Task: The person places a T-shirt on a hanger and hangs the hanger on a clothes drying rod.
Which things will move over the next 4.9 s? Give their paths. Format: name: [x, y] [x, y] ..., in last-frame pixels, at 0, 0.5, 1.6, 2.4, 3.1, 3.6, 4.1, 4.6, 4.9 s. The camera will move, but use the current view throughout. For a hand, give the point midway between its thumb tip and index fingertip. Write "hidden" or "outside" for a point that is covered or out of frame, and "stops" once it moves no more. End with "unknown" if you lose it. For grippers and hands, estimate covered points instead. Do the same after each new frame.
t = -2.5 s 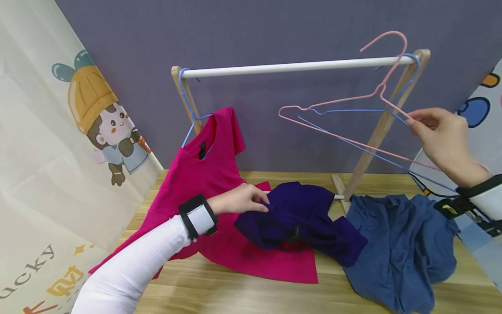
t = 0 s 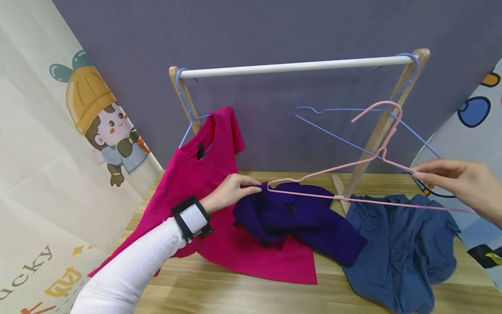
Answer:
pink wire hanger: [380, 171] [380, 172] [344, 178] [317, 176] [286, 175] [280, 174] [271, 169] [272, 173] [273, 173]
dark purple T-shirt: [298, 218] [298, 218] [299, 219] [299, 216] [294, 210] [293, 210] [286, 207] stops
left hand: [263, 190] [264, 189] [275, 194] [280, 187] [286, 178] [280, 177] [272, 172] [271, 177] [272, 177]
right hand: [421, 170] [422, 171] [380, 178] [355, 176] [322, 182] [317, 179] [323, 224] [318, 191] [308, 190]

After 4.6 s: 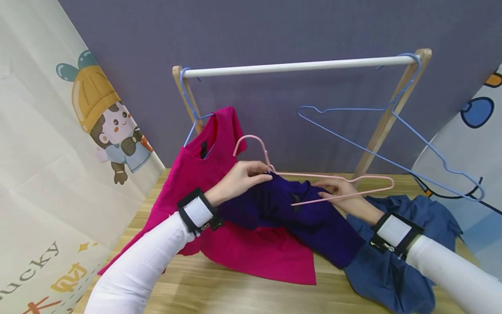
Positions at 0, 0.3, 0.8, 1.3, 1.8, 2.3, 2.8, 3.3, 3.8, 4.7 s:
pink wire hanger: [274, 172] [274, 172] [274, 174] [269, 172] [264, 175] [267, 185] [271, 188] [280, 187] [287, 189] [303, 193]
dark purple T-shirt: [288, 209] [288, 209] [288, 210] [286, 209] [291, 210] [302, 213] [307, 214] [310, 213] [308, 216] [311, 227]
left hand: [273, 176] [274, 176] [274, 178] [269, 175] [267, 179] [267, 189] [272, 195] [282, 192] [288, 193] [275, 192]
right hand: [320, 190] [310, 189] [308, 198] [324, 203] [353, 203] [378, 198] [371, 187] [338, 184] [325, 199] [346, 236]

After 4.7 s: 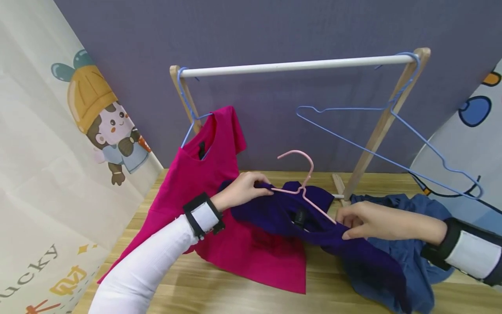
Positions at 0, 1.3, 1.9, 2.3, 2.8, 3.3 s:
pink wire hanger: [302, 193] [274, 170] [263, 124] [247, 96] [238, 101] [237, 116]
dark purple T-shirt: [310, 227] [285, 218] [282, 197] [267, 184] [252, 188] [251, 193]
left hand: [274, 192] [259, 154] [245, 165] [239, 173] [229, 181] [219, 171]
right hand: [345, 236] [304, 234] [279, 187] [254, 153] [239, 147] [237, 162]

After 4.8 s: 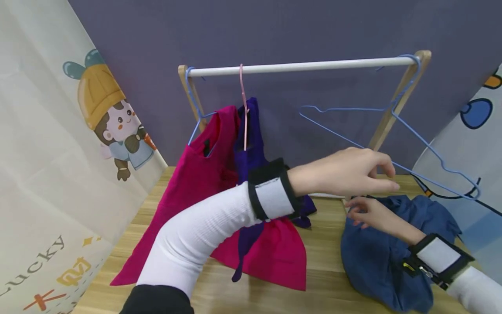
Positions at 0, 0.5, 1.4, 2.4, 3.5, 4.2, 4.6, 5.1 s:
slate blue T-shirt: [391, 253] [391, 253] [402, 234] [381, 228] [366, 237] [358, 240] [347, 225] [344, 229]
left hand: [398, 187] [376, 215] [328, 221] [316, 212] [317, 191] [297, 171] [290, 157] [283, 150]
right hand: [349, 210] [382, 242] [382, 263] [369, 208] [323, 200] [329, 216] [315, 234] [326, 213]

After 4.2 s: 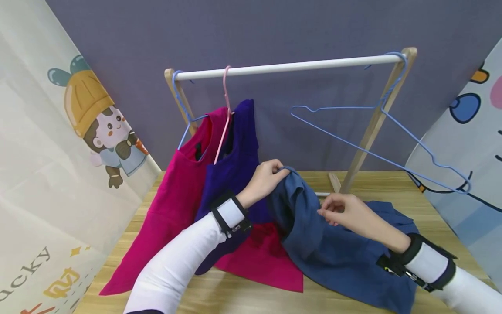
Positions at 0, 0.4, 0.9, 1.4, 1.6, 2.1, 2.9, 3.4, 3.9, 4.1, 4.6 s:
slate blue T-shirt: [339, 246] [330, 230] [328, 234] [327, 200] [326, 200] [326, 208] [327, 225] stops
light blue wire hanger: [378, 126] [378, 126] [378, 126] [378, 126] [378, 126] [378, 126] [378, 126] [378, 126] [379, 128] [378, 128] [383, 117]
left hand: [289, 172] [281, 158] [274, 152] [264, 142] [265, 144] [273, 156] [286, 193] stops
right hand: [322, 216] [309, 234] [320, 213] [348, 182] [354, 176] [354, 193] [343, 207] [368, 156] [413, 132] [410, 131] [415, 122]

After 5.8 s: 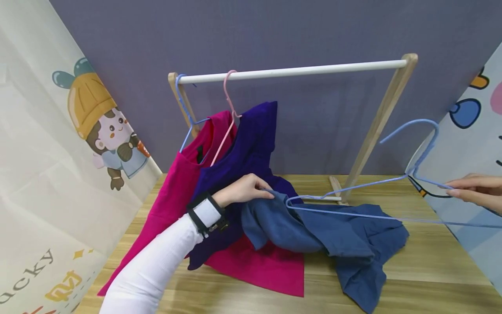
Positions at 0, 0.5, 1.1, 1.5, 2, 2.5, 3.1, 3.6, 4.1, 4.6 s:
slate blue T-shirt: [329, 233] [330, 233] [331, 235] [330, 235] [330, 235] [329, 232] [327, 229] [321, 227] [321, 226] [322, 230]
light blue wire hanger: [407, 192] [406, 194] [375, 199] [348, 199] [322, 204] [316, 195] [313, 187] [307, 181] [304, 180] [297, 186]
left hand: [277, 198] [278, 202] [285, 210] [286, 212] [294, 211] [301, 200] [301, 193] [297, 187] [294, 187] [288, 190]
right hand: [459, 187] [450, 193] [410, 198] [384, 198] [356, 203] [350, 196] [352, 182] [330, 246] [347, 234] [370, 243]

